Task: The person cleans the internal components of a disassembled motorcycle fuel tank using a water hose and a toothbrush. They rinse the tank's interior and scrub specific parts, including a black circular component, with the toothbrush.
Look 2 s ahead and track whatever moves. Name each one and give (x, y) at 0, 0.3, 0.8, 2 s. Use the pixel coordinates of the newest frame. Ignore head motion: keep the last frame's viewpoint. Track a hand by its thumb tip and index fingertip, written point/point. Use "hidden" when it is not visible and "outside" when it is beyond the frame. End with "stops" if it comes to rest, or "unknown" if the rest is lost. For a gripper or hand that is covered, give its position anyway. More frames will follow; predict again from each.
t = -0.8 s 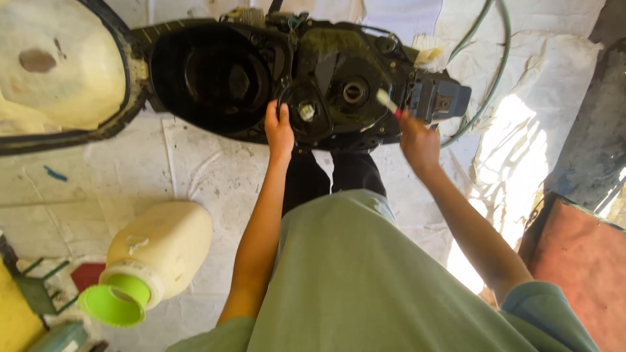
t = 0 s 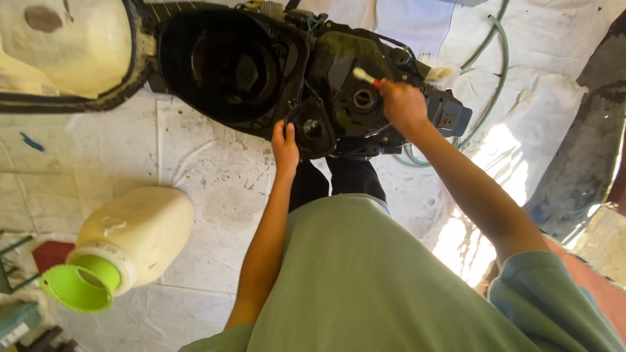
red and white toothbrush: (372, 80) (392, 77) (377, 128) (388, 137)
black round fuel filler tray: (311, 128) (313, 130) (317, 114) (351, 96)
left hand: (290, 115)/(292, 112) (288, 114)/(289, 110) (288, 101)/(288, 99) (331, 83)/(331, 79)
right hand: (375, 84)/(373, 82) (367, 102)/(365, 98) (359, 125)/(358, 119) (398, 153)/(397, 146)

